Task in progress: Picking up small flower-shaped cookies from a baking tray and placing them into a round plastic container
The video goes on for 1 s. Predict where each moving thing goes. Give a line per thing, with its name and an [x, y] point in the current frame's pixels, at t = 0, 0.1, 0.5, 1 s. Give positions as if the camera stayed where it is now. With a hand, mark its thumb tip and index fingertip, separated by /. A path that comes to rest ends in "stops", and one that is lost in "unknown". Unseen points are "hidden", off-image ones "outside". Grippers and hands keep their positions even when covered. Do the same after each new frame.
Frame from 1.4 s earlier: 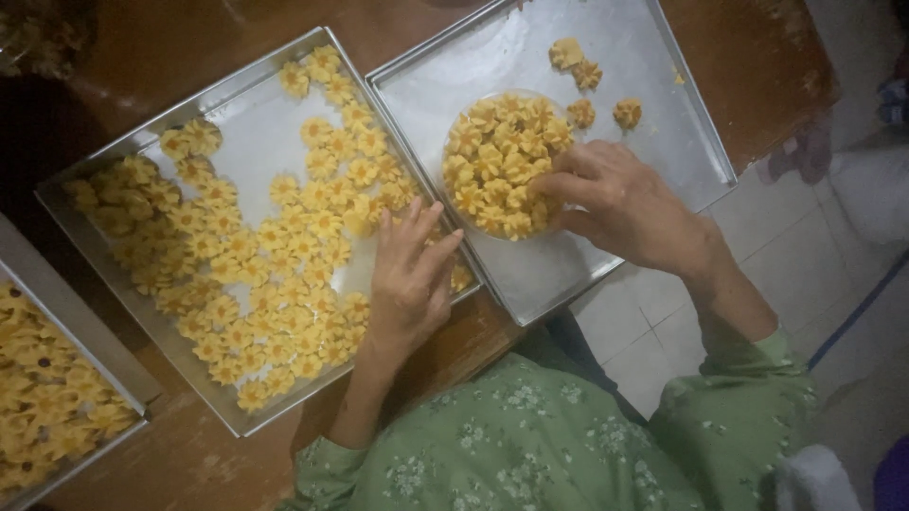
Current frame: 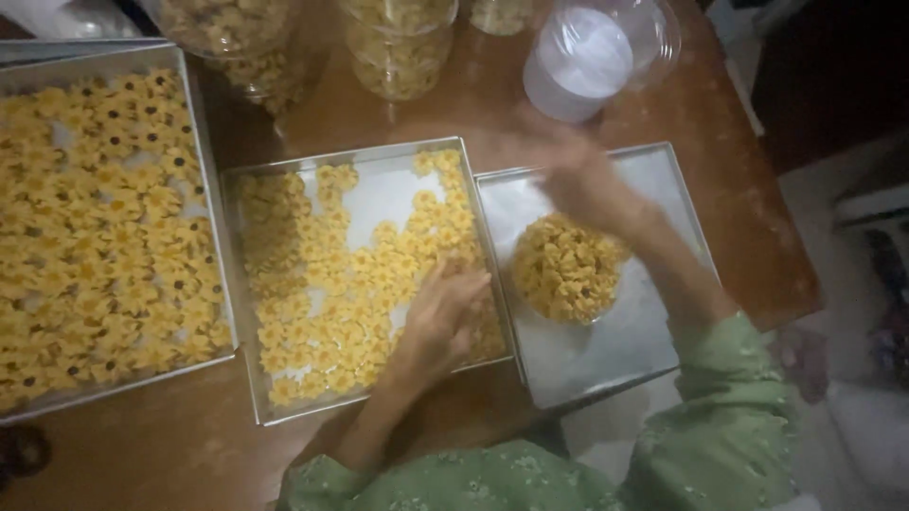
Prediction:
clear round plastic lid: [619, 37] [619, 37] [617, 33] [583, 271]
left hand: [481, 303]/[492, 279] [478, 302]/[485, 277] [475, 301]/[488, 278] [508, 320]/[476, 246]
right hand: [518, 167]/[508, 147] [565, 98]/[578, 52] [628, 42]/[624, 64] [612, 254]/[602, 224]

